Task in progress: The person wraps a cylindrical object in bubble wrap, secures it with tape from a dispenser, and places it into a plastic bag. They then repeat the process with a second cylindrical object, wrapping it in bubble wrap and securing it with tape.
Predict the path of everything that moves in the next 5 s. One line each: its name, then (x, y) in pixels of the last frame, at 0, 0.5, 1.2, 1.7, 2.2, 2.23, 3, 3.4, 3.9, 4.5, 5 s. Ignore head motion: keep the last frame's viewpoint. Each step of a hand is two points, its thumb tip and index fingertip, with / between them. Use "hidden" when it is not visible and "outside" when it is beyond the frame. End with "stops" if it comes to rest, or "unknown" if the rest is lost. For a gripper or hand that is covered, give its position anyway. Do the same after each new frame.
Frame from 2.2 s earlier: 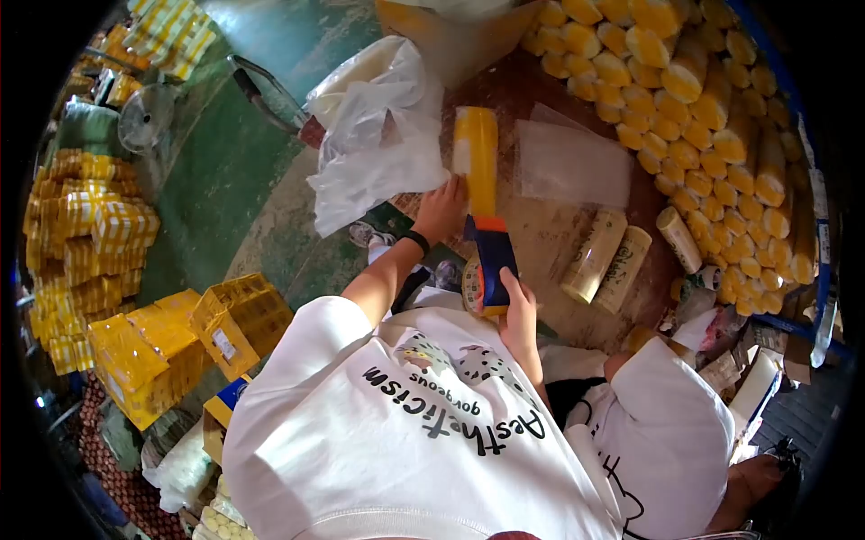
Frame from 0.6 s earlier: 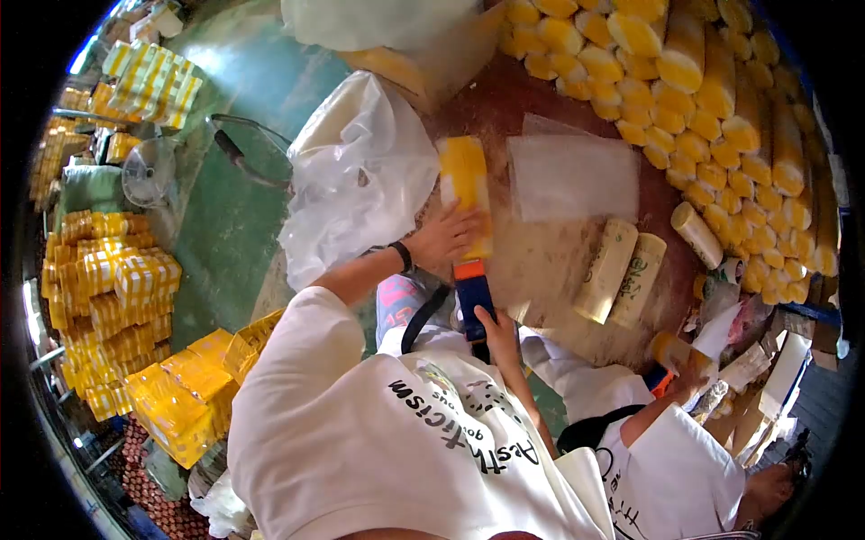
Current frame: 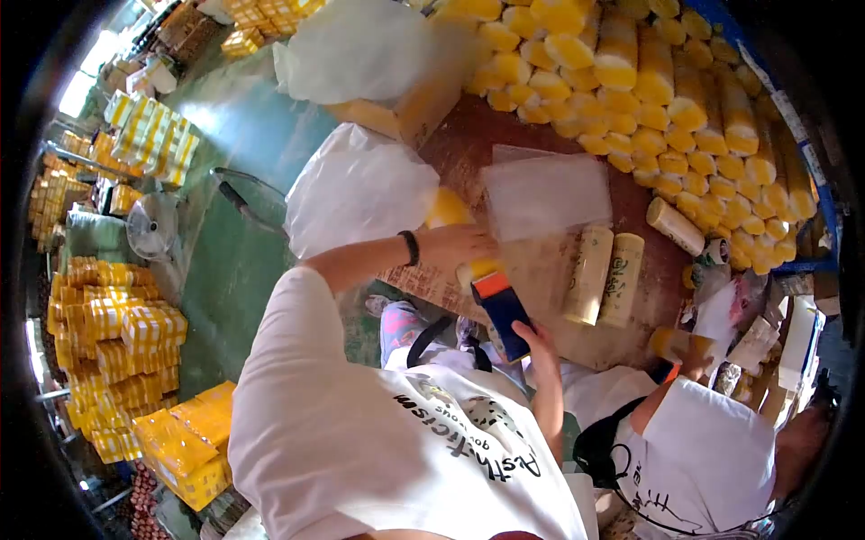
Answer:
blue and orange tape dispenser: (501, 313) (456, 241) (492, 257) (486, 300) (470, 296) (470, 294) (464, 237) (466, 234) (465, 253) (453, 301) (448, 303)
yellow-taped wrapped cylinder: (459, 234) (428, 257) (453, 230) (432, 221) (433, 234) (435, 231) (441, 221) (443, 202) (443, 220) stops
left hand: (464, 275)/(495, 253) (437, 267)/(391, 216) (468, 252)/(446, 208) (443, 242)/(403, 188) (430, 239)/(418, 194) (440, 235)/(426, 191) (452, 178)/(445, 165) (446, 271)/(440, 223) (433, 266)/(432, 230) (428, 264)/(428, 225) (426, 277)/(432, 237)
right hand: (517, 321)/(510, 319) (468, 232)/(465, 243) (509, 258)/(499, 265) (498, 305)/(493, 311) (479, 302)/(479, 307) (480, 299)/(478, 305) (474, 224)/(462, 236) (481, 219)/(469, 232) (479, 250)/(469, 255) (462, 300)/(452, 310) (456, 307)/(444, 316)

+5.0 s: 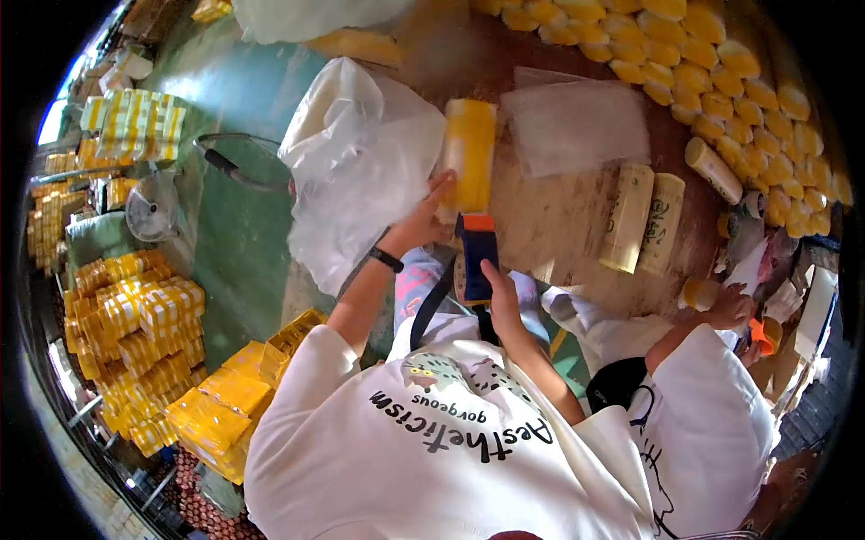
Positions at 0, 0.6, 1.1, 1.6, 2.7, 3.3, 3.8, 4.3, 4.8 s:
blue and orange tape dispenser: (476, 256) (479, 255) (487, 257) (526, 207) (534, 241) (541, 257) (533, 239) (591, 224) (575, 147)
yellow-taped wrapped cylinder: (468, 157) (469, 153) (472, 156) (490, 209) (473, 178) (479, 197) (475, 204) (481, 206) (475, 185)
left hand: (448, 227)/(452, 180) (477, 193)/(497, 180) (458, 195)/(490, 198) (505, 239)/(509, 174) (471, 214)/(442, 168) (503, 149)/(498, 138) (506, 153)/(505, 141) (507, 163)/(509, 148) (503, 213)/(503, 172)
right hand: (486, 262)/(472, 271) (486, 259)/(476, 269) (493, 259)/(485, 268) (550, 203)/(550, 212) (552, 252)/(545, 258) (555, 275)/(549, 278) (535, 247)/(562, 245) (527, 225)/(550, 213) (578, 165)/(587, 149)

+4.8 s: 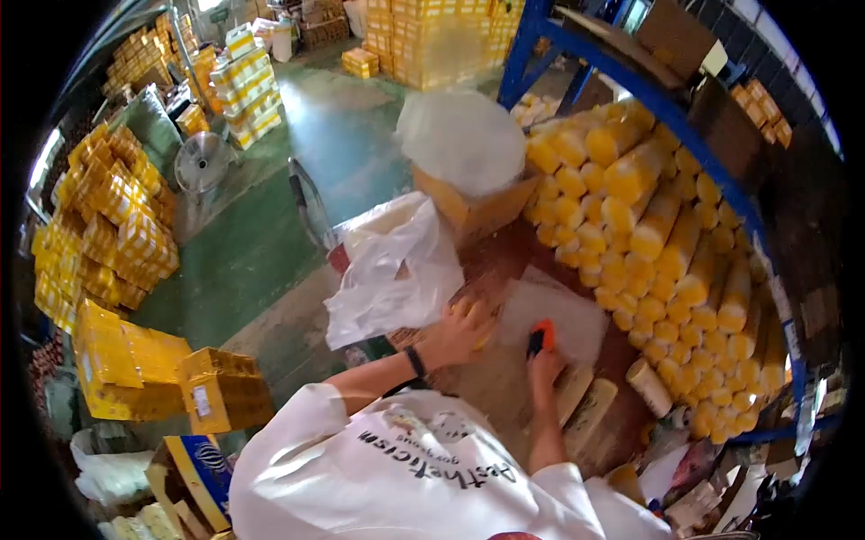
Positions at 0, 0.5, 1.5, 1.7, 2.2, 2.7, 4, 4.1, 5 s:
yellow-taped wrapped cylinder: (470, 321) (474, 351) (674, 184) (641, 162) hidden hidden hidden hidden hidden
large white plastic bag: (395, 267) (395, 267) (395, 267) (395, 267) (395, 267) (402, 259) (408, 287) (390, 284) (383, 246)
left hand: (477, 347)/(491, 321) (486, 381)/(504, 372) (477, 323)/(495, 313) (463, 316)/(481, 298) (350, 319)/(332, 299) (381, 293)/(382, 294) (320, 264)/(320, 258) (307, 270)/(308, 266) (249, 239)/(264, 225)
right hand: (537, 354)/(549, 344) (494, 356)/(484, 344) (630, 180)/(654, 163) (616, 188)/(620, 163) (451, 321)/(448, 313) (395, 298)/(401, 300) (427, 251)/(432, 243) (454, 231)/(465, 219) (458, 265)/(469, 251)

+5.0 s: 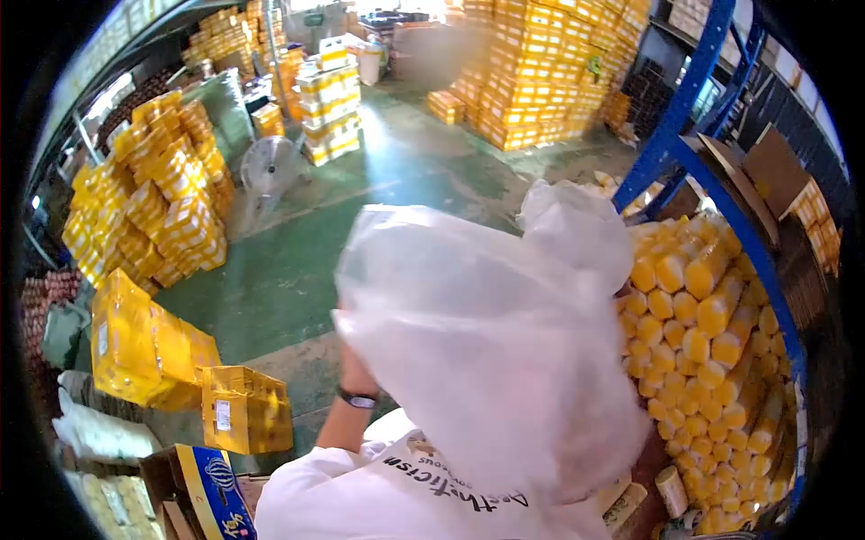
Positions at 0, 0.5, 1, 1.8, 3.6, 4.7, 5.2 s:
large white plastic bag: (487, 344) (507, 363) (500, 425) (702, 302) (568, 256) (599, 285) (607, 274)
left hand: (358, 320)/(376, 306) (469, 423)/(464, 420) (490, 401)/(504, 400) (585, 220)/(580, 202) (551, 270)/(541, 255) (589, 327)/(602, 315) (582, 312)/(594, 300)
right hand: (551, 374)/(564, 362) (502, 414)/(501, 404) (522, 430)/(527, 413) (665, 281)/(667, 268) (586, 238)/(577, 233) (593, 293)/(587, 288) (566, 425)/(573, 420)

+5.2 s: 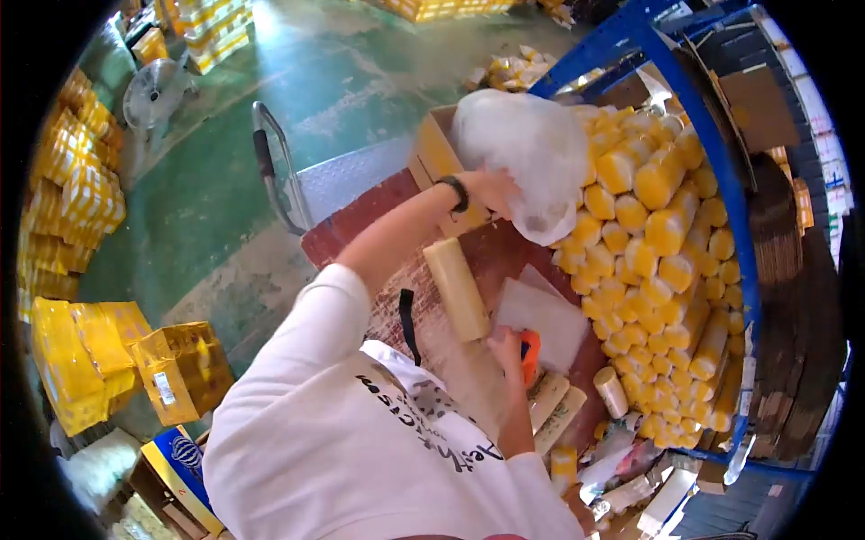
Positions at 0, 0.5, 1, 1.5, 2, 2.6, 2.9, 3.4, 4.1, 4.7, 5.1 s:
pale yellow cylindrical pack: (457, 289) (457, 289) (457, 289) (457, 289) (457, 289) (457, 289) (457, 289) (453, 275) (436, 356) (459, 354) (439, 356)
clear bubble wrap pouch: (542, 324) (552, 326) (554, 315) (530, 363) (377, 294) (339, 364) (355, 369) (290, 225) (427, 292) (440, 307) (506, 379)
left hand: (504, 211)/(520, 196) (392, 292)/(400, 283) (414, 317)/(421, 310) (447, 332)/(442, 283) (335, 277)/(326, 266) (351, 302)/(351, 296) (356, 299)/(355, 297) (224, 253)/(212, 249) (411, 277)/(412, 275) (388, 283)/(399, 279) (426, 300)/(445, 290)
right hand: (494, 335)/(501, 327) (540, 306)/(539, 307) (595, 318)/(595, 313) (590, 332)/(585, 317) (465, 300)/(472, 294) (361, 307)/(375, 316) (394, 294)/(389, 323) (443, 304)/(471, 267) (461, 357)/(441, 358) (476, 331)/(450, 319) (469, 342)/(441, 331)

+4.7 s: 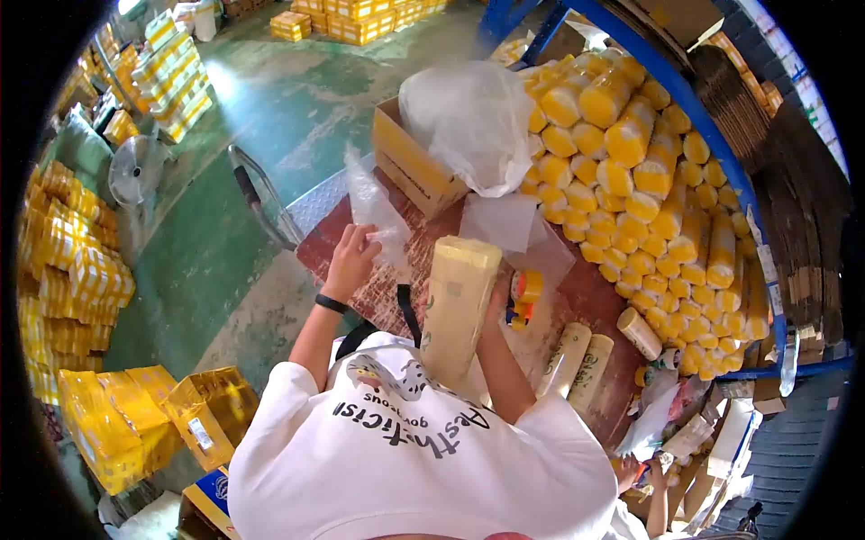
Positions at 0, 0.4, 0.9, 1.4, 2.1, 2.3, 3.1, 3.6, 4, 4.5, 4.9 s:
pale yellow cylindrical pack: (457, 310) (435, 314) (452, 318) (463, 319) (466, 316) (462, 317) (427, 313) (412, 326) (439, 299) (426, 298) (405, 281)
clear bubble wrap pouch: (376, 209) (422, 227) (431, 227) (450, 235) (450, 235) (454, 231) (427, 296) (418, 310) (443, 285) (430, 284) (421, 282)
left hand: (368, 253)/(376, 245) (398, 249)/(411, 234) (430, 266)/(436, 259) (447, 257)/(454, 255) (462, 264)/(463, 256) (442, 256)/(446, 249) (436, 326)/(423, 335) (412, 256)/(415, 274) (434, 349)/(435, 324) (418, 321)/(408, 290) (379, 297)/(377, 291)
right hand: (466, 282)/(440, 280) (459, 292)/(432, 290) (466, 264)/(450, 256) (479, 261)/(465, 250) (475, 263)/(463, 252) (484, 264)/(474, 252) (461, 339)/(462, 328) (440, 317)/(448, 303) (473, 260)/(477, 250) (471, 287)/(451, 272) (468, 286)/(471, 278)

